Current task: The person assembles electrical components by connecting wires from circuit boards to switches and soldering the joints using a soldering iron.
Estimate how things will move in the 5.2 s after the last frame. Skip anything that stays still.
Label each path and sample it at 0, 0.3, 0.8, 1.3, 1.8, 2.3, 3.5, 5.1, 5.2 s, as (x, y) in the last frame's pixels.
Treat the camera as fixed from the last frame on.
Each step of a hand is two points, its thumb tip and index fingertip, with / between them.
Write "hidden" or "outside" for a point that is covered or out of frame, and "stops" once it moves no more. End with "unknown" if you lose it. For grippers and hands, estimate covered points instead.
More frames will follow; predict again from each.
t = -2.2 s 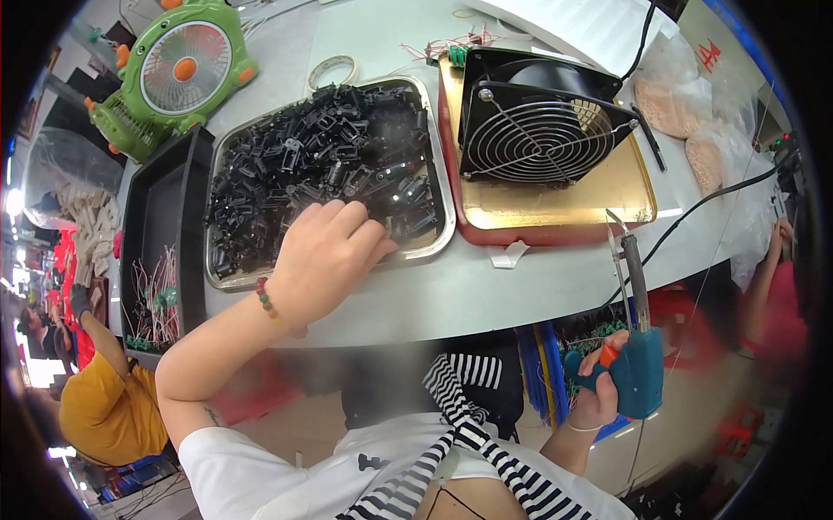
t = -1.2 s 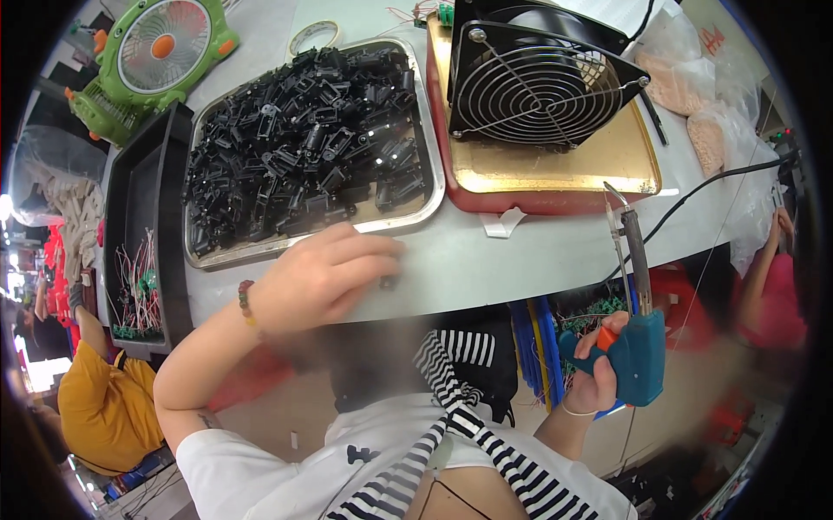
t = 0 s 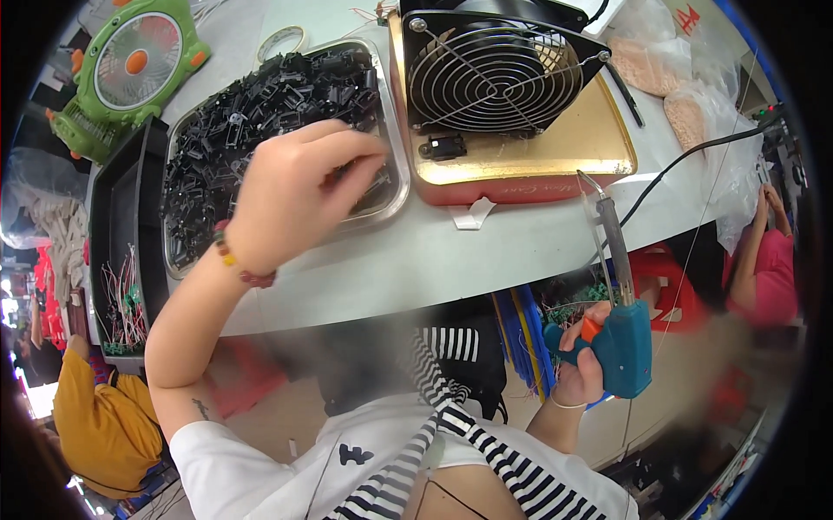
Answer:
black plastic switch: hidden hidden (392, 231) (396, 262) (505, 147) stops
green circuit board with wires: hidden hidden hidden hidden hidden hidden outside (308, 231) (297, 232)
left hand: (377, 176)/(377, 161) (346, 210)/(351, 194) (374, 246)/(370, 240) (377, 280)/(391, 263) (484, 158)/(490, 143) (472, 183)/(475, 164) outside (254, 231)/(240, 228) (238, 236)/(228, 233)

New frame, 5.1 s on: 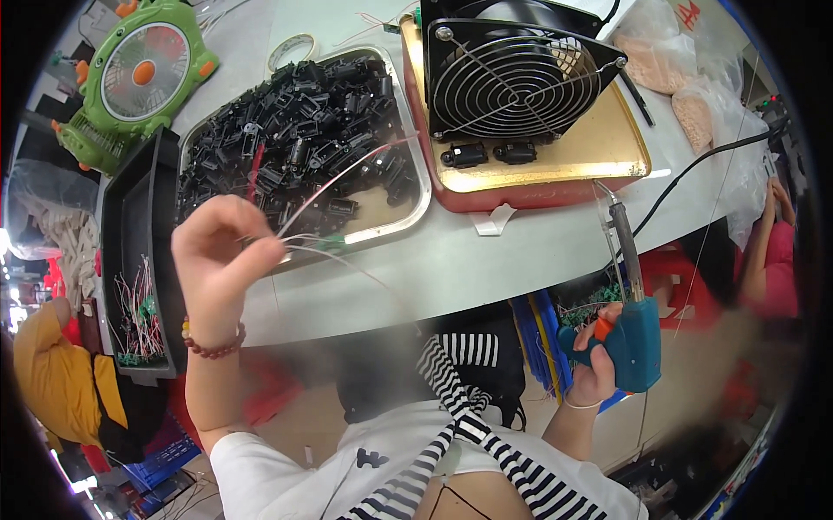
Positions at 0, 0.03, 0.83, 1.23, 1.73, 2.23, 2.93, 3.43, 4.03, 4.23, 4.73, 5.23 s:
teal soldering gun: (634, 337) (634, 338) (632, 346) (631, 341) (613, 337) (631, 313) (632, 311) (629, 311) (626, 312) (630, 312) stops
green circuit board with wires: (331, 242) (321, 243) (438, 158) (426, 160) (415, 153) (434, 150) (438, 149) (438, 147) stops
left hand: (276, 243)/(261, 240) (261, 249)/(250, 246) (459, 172)/(454, 165) (455, 169)/(449, 167) (450, 141)/(437, 148) (455, 145)/(437, 144) (454, 143)/(440, 144) (456, 146)/(443, 145) (456, 149)/(447, 150) (458, 150)/(448, 149) (456, 149)/(448, 145) (456, 150)/(449, 140)
right hand: (595, 349)/(610, 307) (595, 348)/(610, 306) (589, 357)/(608, 312) (583, 355)/(604, 303) (539, 347)/(570, 301) (570, 356)/(609, 284) (571, 359)/(610, 284) (568, 355)/(603, 286) (562, 353)/(607, 282) (567, 353)/(610, 284) (577, 346)/(609, 280) (578, 358)/(603, 291)

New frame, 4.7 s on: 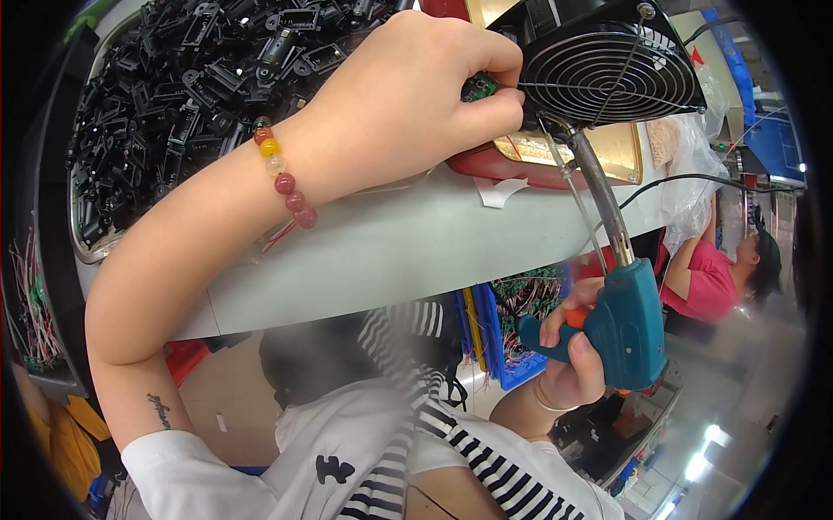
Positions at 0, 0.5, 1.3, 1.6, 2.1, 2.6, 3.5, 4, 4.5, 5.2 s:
teal soldering gun: (627, 309) (626, 313) (625, 308) (624, 308) (623, 309) (630, 317) (633, 322) (630, 325) (623, 327) (620, 313)
right hand: (580, 336)/(602, 274) (580, 347)/(593, 282) (570, 341)/(596, 276) (570, 341)/(595, 277) (571, 341)/(587, 279) (581, 343)/(596, 280) (586, 348)/(602, 284) (585, 354)/(589, 288) (571, 351)/(591, 285) (610, 351)/(590, 284)

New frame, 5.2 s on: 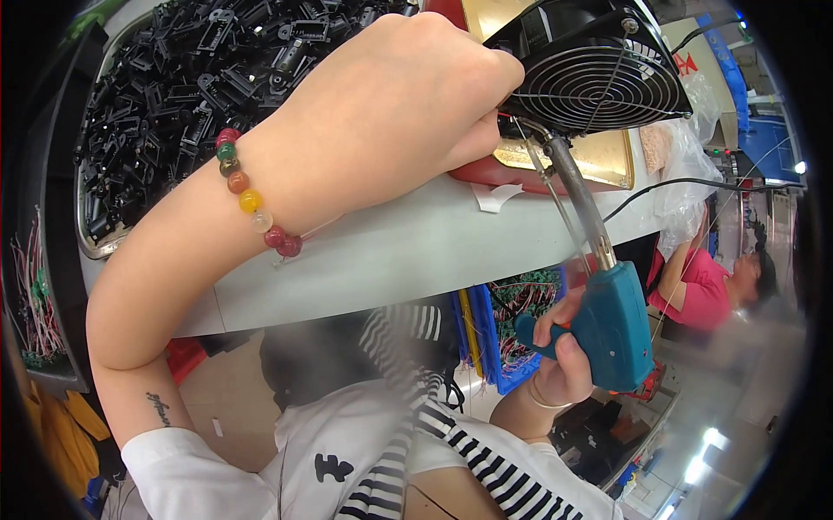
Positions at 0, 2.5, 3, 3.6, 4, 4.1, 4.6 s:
right hand: (604, 350)/(584, 286) (552, 345)/(597, 280) (546, 349)/(595, 283) (547, 346)/(595, 283) (548, 350)/(594, 283) (559, 349)/(593, 281) (551, 361)/(600, 287)

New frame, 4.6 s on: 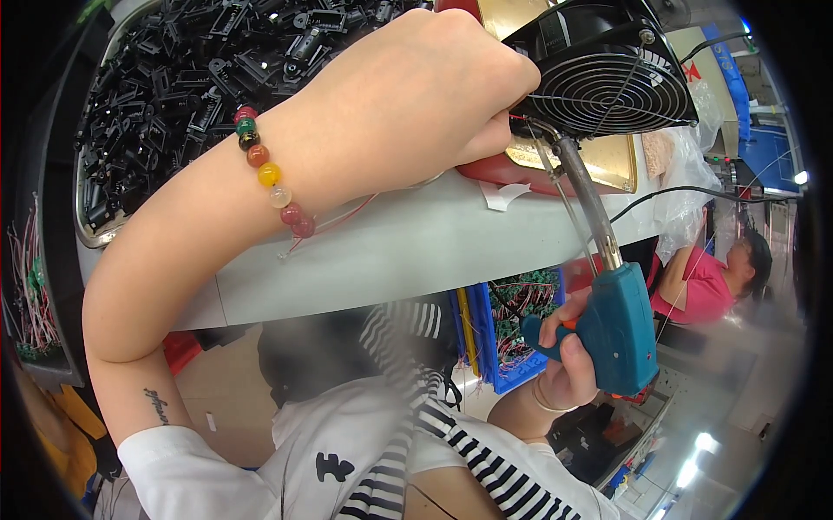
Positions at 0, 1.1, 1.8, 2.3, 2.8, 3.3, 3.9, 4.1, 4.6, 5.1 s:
teal soldering gun: (618, 316) (617, 313) (617, 312) (619, 314) (618, 313) (617, 311) (600, 314) (600, 314) (611, 324) (617, 330)
right hand: (553, 360)/(603, 288) (567, 334)/(596, 276) (565, 336)/(591, 271) (568, 337)/(597, 274) (566, 335)/(598, 274) (563, 334)/(596, 272) (550, 331)/(575, 274) (550, 332)/(574, 270) (560, 340)/(584, 279) (569, 342)/(593, 286)

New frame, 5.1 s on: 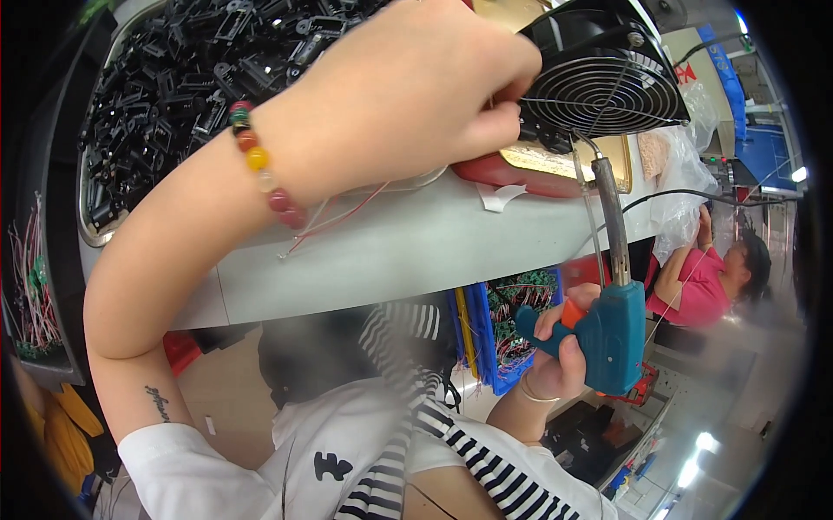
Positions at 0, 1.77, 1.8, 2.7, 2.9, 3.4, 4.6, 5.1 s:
teal soldering gun: (614, 328) (591, 301) (590, 301) (612, 326) (612, 321) (602, 325) (602, 329) (607, 325)
green circuit board with wires: (489, 104) (44, 274) (43, 275) hidden hidden hidden hidden hidden
left hand: (501, 113)/(485, 93) (54, 324)/(59, 325) (58, 330)/(64, 330) (589, 419)/(619, 404) (526, 398)/(533, 387) (388, 85)/(403, 81) (393, 42)/(384, 38) outside
right hand: (567, 340)/(590, 285) (555, 310)/(562, 270) (554, 310)/(561, 270) (573, 336)/(581, 295) (577, 331)/(583, 294) (574, 329)/(584, 295) (574, 331)/(585, 300) (577, 327)/(593, 297)

